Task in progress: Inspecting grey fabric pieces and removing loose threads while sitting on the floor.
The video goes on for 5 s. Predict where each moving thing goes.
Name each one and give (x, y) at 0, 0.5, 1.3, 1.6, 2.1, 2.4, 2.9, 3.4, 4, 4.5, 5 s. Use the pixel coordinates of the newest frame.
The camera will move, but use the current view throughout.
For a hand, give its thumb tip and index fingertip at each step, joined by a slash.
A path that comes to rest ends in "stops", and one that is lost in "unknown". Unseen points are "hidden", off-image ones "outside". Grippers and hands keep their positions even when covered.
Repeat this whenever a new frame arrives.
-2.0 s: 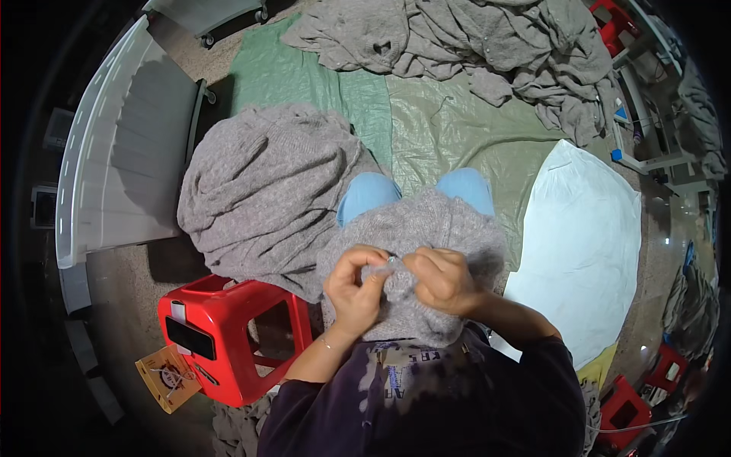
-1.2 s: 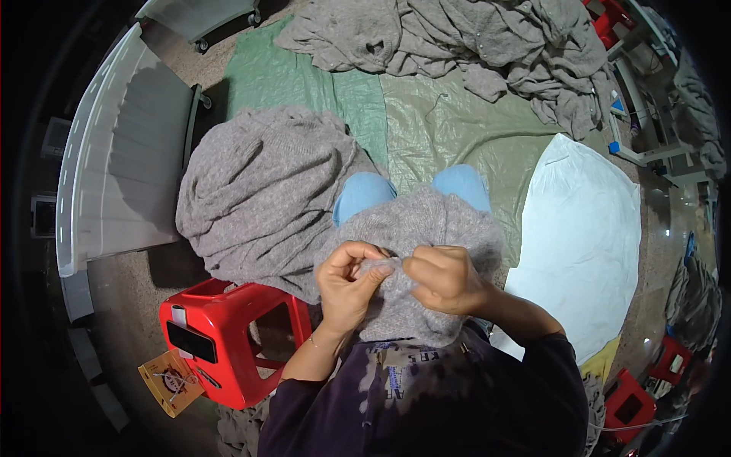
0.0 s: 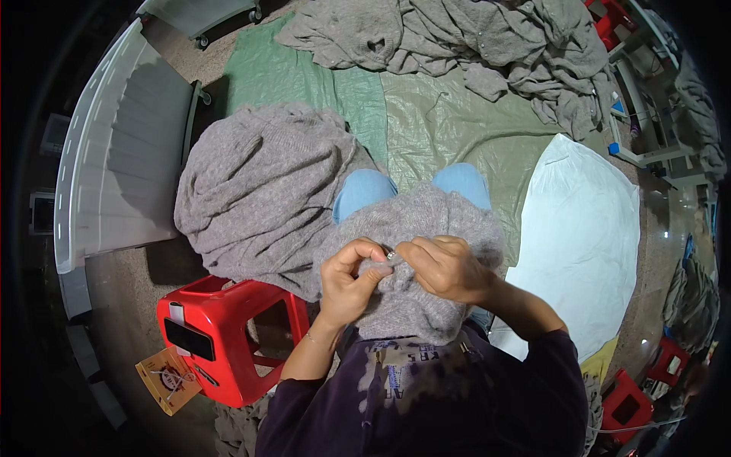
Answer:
left hand: (392, 266)/(383, 260) (391, 270)/(384, 267) (386, 264)/(384, 261) (389, 252)/(381, 239) (378, 239)/(382, 246) (380, 238)/(382, 240) (387, 245)/(377, 240) (385, 247)/(383, 239) (387, 254)/(382, 242) (386, 259)/(381, 248) (381, 266)/(373, 262)
right hand: (414, 262)/(407, 247) (407, 279)/(406, 266) (409, 273)/(409, 267) (416, 264)/(408, 248) (409, 261)/(394, 246) (410, 259)/(401, 243) (420, 252)/(403, 237) (418, 259)/(408, 246) (417, 270)/(403, 254) (415, 258)/(403, 241) (401, 282)/(402, 268)

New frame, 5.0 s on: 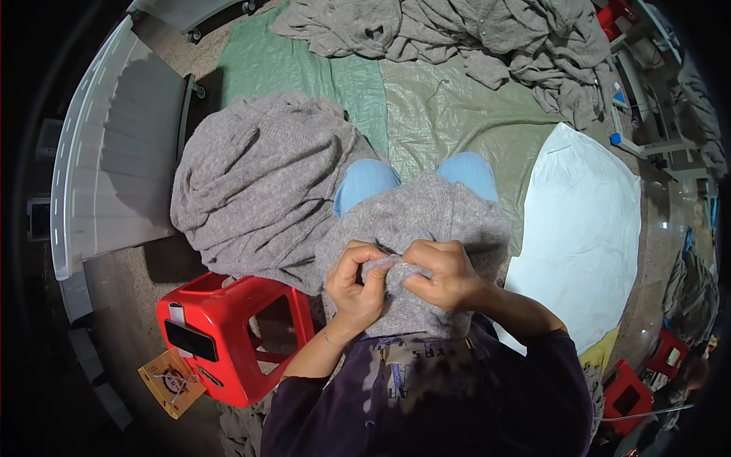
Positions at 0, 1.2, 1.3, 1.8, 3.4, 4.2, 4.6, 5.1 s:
grey knit sweater: (413, 240) (414, 239) (415, 239) (413, 237) (423, 258) (412, 262) (413, 264) (424, 249)
left hand: (387, 261)/(380, 257) (395, 264)/(386, 256) (396, 264)/(385, 256) (394, 264)/(385, 264) (385, 248)/(383, 243) (398, 244)/(391, 236) (384, 238)/(376, 233) (331, 231)/(332, 220)
right hand: (409, 278)/(409, 263) (414, 272)/(409, 260) (415, 276)/(414, 265) (410, 277)/(409, 262) (489, 241)/(487, 193) (401, 228)/(407, 227) (393, 241)/(399, 237) (486, 235)/(485, 219)

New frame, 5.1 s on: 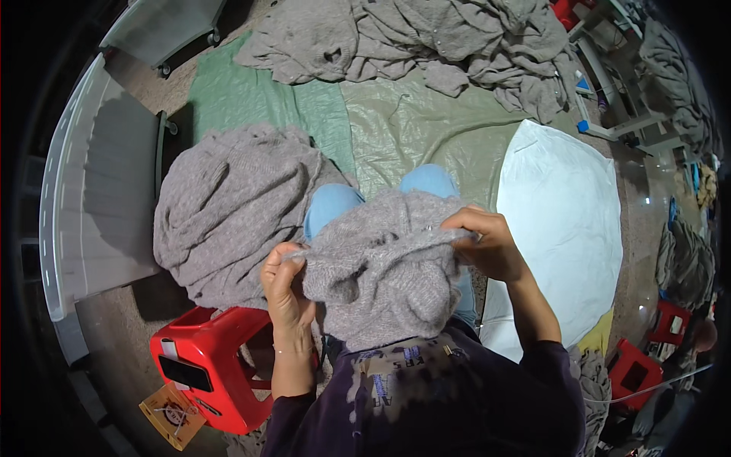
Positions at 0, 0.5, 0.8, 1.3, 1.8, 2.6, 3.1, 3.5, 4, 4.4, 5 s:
grey knit sweater: (388, 265) (385, 270) (382, 277) (379, 274) (378, 271) (379, 258) (381, 266) (379, 267) (375, 265) (376, 269) (375, 256)
left hand: (299, 257)/(299, 247) (306, 257)/(317, 256) (355, 255)/(355, 256) (372, 268)/(364, 255) (374, 278)/(370, 269) (367, 278)/(357, 264) (363, 273)/(361, 263) (361, 271)/(358, 257) (348, 254)/(351, 254) (357, 271)/(352, 264) (356, 275)/(348, 276)
right hand: (451, 243)/(447, 228) (464, 245)/(455, 226) (419, 269)/(409, 263) (400, 270)/(384, 266) (412, 272)/(389, 261) (391, 283)/(383, 275) (403, 269)/(381, 255) (400, 275)/(380, 262) (391, 276)/(376, 270) (387, 275)/(366, 261) (372, 293)/(376, 279)

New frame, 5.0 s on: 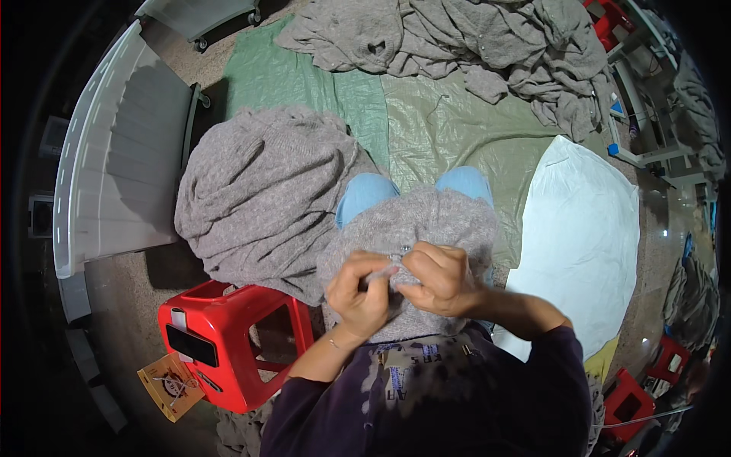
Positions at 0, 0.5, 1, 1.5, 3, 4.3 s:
grey knit sweater: (411, 249) (413, 267) (415, 273) (415, 272) (419, 264) (413, 268)
left hand: (389, 266)/(383, 266) (371, 268)/(369, 254) (395, 259)/(389, 250) (349, 250)/(370, 244) (339, 239)/(343, 236) (392, 261)/(385, 248)
right hand: (402, 286)/(410, 272) (446, 248)/(439, 235) (402, 253)/(398, 235) (412, 253)/(412, 261) (475, 238)/(464, 221) (417, 262)/(404, 248)

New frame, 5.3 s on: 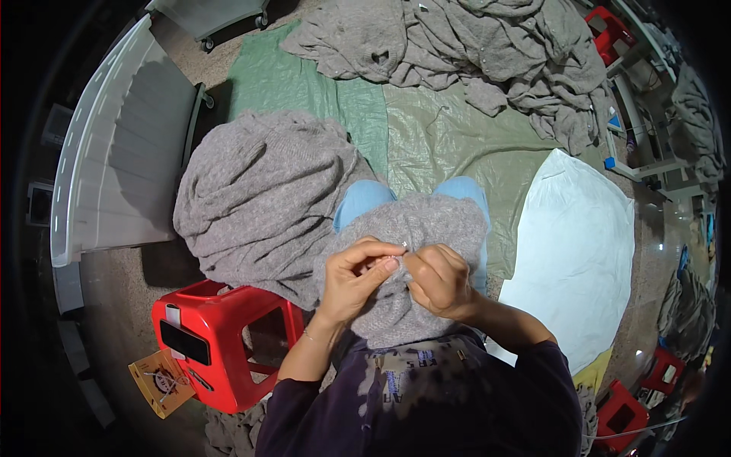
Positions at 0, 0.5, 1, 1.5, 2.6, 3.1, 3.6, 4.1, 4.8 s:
grey knit sweater: (403, 260) (416, 250) outside (354, 33) stops
grey knit sweater: (268, 190) (268, 190) (268, 190) (268, 190) (253, 188) (297, 209) (267, 178) (271, 185) (198, 199)
left hand: (387, 257)/(389, 252) (345, 263)/(351, 228) (272, 187)/(261, 178) (321, 244)/(316, 221) (249, 204)/(241, 197) (402, 311)/(396, 311) (253, 243)/(251, 252) (336, 249)/(318, 237) (60, 327)/(39, 274)
right hand: (414, 272)/(407, 257) (464, 144)/(432, 128) outside (424, 217)/(421, 211) (430, 245)/(425, 237) (417, 190)/(411, 177) (422, 228)/(416, 220) (351, 223)/(340, 182) (306, 224)/(298, 176)

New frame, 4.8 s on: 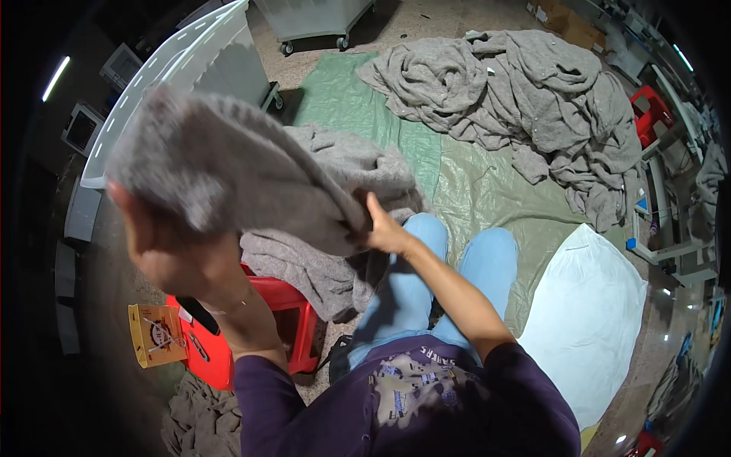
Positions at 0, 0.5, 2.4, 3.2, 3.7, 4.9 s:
grey knit sweater: (268, 177) (370, 139) (425, 282) stops
left hand: (106, 209)/(120, 143) (54, 145)/(93, 88) (436, 280)/(436, 270) (428, 269)/(422, 262) (433, 262)/(432, 258) (433, 287)/(430, 274)
right hand: (358, 235)/(363, 190) (673, 229)/(672, 177) (451, 270)/(453, 271) (438, 274)/(443, 274) (456, 306)/(458, 291) (444, 292)/(448, 281)

